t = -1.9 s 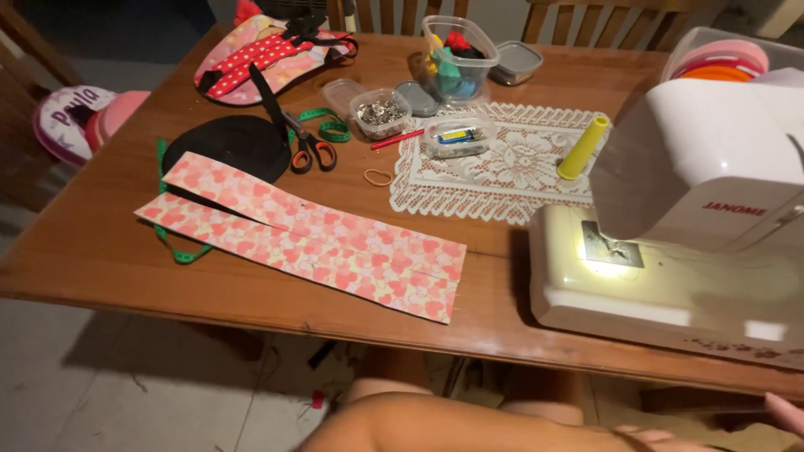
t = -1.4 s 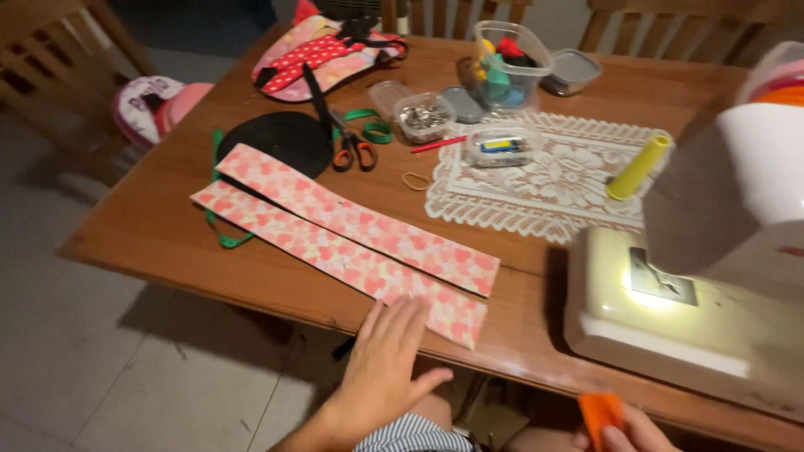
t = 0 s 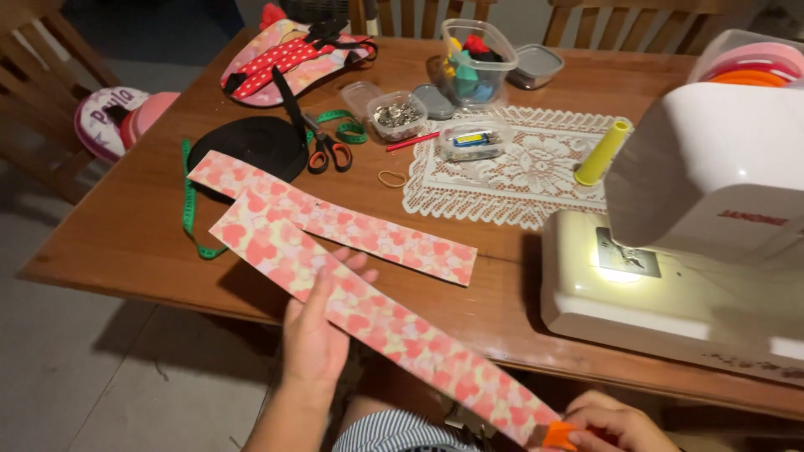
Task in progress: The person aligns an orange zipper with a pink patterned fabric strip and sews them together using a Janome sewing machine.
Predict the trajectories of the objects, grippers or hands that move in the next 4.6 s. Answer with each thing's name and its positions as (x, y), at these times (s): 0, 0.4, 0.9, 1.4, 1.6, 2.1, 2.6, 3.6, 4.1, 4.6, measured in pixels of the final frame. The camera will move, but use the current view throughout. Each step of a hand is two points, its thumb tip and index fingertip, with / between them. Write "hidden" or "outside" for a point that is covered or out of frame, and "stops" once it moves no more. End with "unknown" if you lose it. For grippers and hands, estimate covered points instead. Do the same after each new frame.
orange zipper: (559, 436) (576, 413) (554, 399) (512, 341) (506, 339) (511, 347) (576, 322) (600, 307) (594, 311) (609, 311)
pink heart-patterned fabric strip: (377, 320) (470, 283) (477, 335) (466, 345) (462, 341) (462, 338) (513, 310) (536, 354) (534, 355) (550, 357)
left hand: (328, 272)/(344, 255) (496, 310)/(513, 309) (473, 298)/(486, 279) (494, 330)/(527, 316) (502, 331)/(525, 321) (504, 331)/(528, 326) (577, 298)/(582, 297) (583, 268)/(569, 264) (570, 272)/(568, 259) (584, 291)/(571, 268)
right hand: (572, 436)/(569, 439) (575, 415)/(557, 404) (545, 382)/(536, 371) (505, 333)/(519, 339) (505, 338)/(519, 340) (512, 343)/(525, 347) (575, 361)/(586, 351) (613, 315)/(605, 299) (617, 300)/(609, 300) (636, 312)/(632, 302)

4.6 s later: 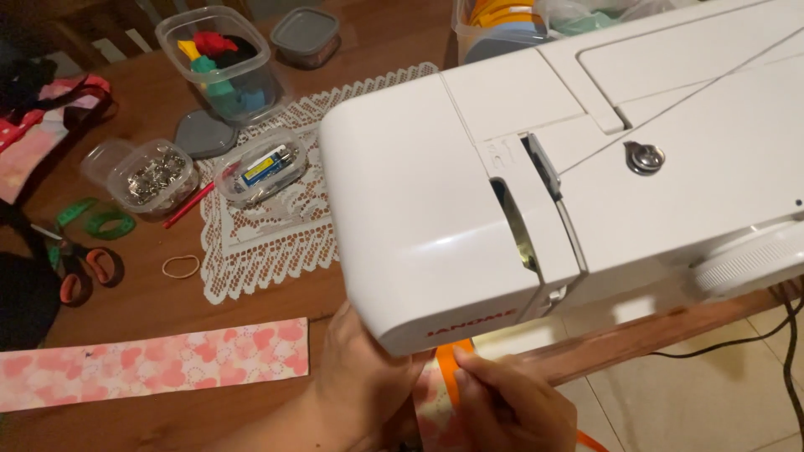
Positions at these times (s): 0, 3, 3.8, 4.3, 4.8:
orange zipper: (450, 368) (471, 382) (479, 381) outside (476, 379)
pink heart-patterned fabric strip: (435, 406) (444, 405) (455, 393) (408, 326) (436, 376)
left hand: (426, 336)/(401, 315) (445, 339)/(405, 307) (451, 324)/(411, 332) (500, 448)/(545, 419) outside
right hand: (471, 368)/(460, 364) (698, 306)/(697, 301) (483, 325)/(492, 346) outside outside

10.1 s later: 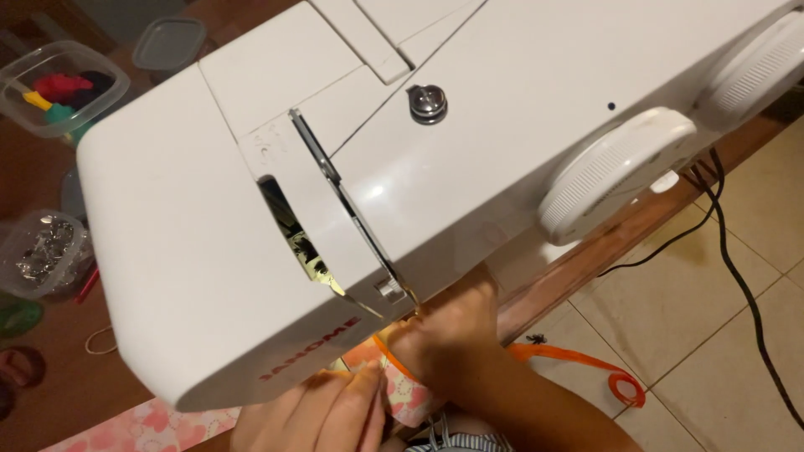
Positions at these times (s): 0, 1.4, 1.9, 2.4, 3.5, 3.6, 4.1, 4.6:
orange zipper: (397, 360) (397, 360) (403, 356) (418, 352) (422, 347) (423, 347) (442, 357) (447, 355)
pink heart-patterned fabric strip: (403, 393) (404, 393) (410, 388) (411, 379) (411, 376) (411, 376) (416, 387) (420, 390)
left hand: (357, 374)/(367, 369) (360, 371)/(373, 376) (376, 418)/(381, 388) (362, 349)/(355, 316) (364, 347)/(344, 278) (364, 348)/(344, 284) (364, 361)/(344, 331) (407, 390)/(376, 319)
right hand: (408, 317)/(431, 339) (412, 316)/(431, 334) (421, 310)/(433, 333) (417, 306)/(439, 339) (426, 296)/(420, 288) (425, 300)/(435, 313) (499, 431)/(492, 439) (544, 115)/(493, 101)

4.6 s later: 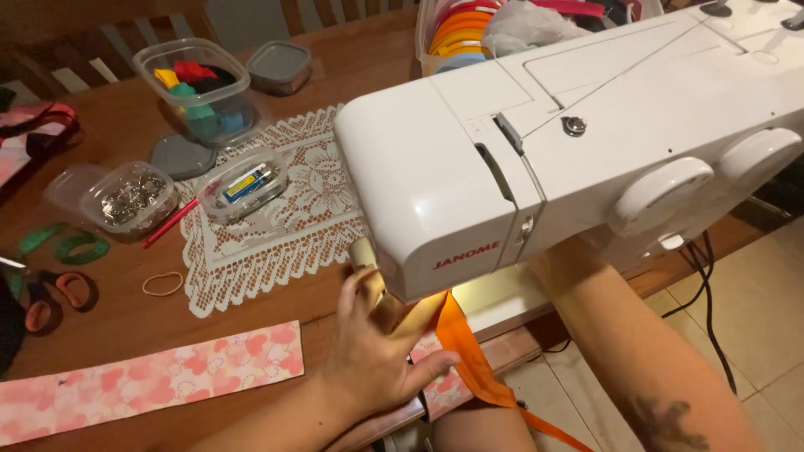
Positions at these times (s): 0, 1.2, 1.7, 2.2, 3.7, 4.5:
orange zipper: (471, 359) (463, 351) (466, 350) (467, 351) (459, 339) (451, 358)
pink heart-patterned fabric strip: (441, 387) (441, 385) (444, 382) (445, 384) (439, 370) (435, 376)
left hand: (458, 358)/(441, 297) (458, 345)/(437, 298) (454, 344)/(436, 310) (453, 340)/(436, 319) (422, 343)/(428, 321) (432, 346)/(447, 298)

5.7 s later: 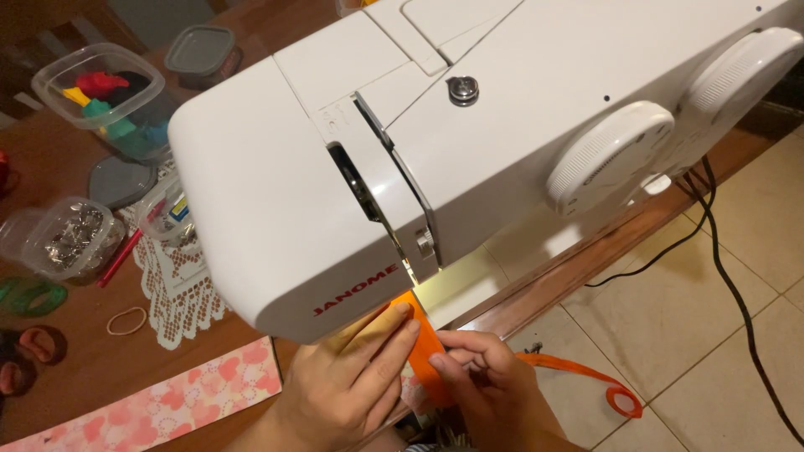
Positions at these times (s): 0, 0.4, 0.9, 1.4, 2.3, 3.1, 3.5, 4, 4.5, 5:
pink heart-patterned fabric strip: (413, 392) (415, 393) (417, 391) (416, 391) (404, 371) (414, 395) (414, 395) (415, 394) (415, 392) (413, 386)
left hand: (396, 363)/(413, 323) (401, 370)/(416, 326) (408, 370)/(414, 326) (409, 371)/(410, 321) (412, 370)/(400, 310) (403, 369)/(411, 329) (408, 372)/(411, 331) (408, 370)/(414, 333) (410, 372)/(413, 329) (410, 376)/(408, 321)
right hand: (437, 360)/(434, 340) (444, 356)/(437, 345) (446, 358)/(445, 346) (447, 355)/(445, 347) (444, 347)/(447, 337) (444, 360)/(458, 329) (439, 365)/(446, 333) (442, 354)/(439, 341) (442, 351)/(444, 339) (444, 347)/(448, 335)

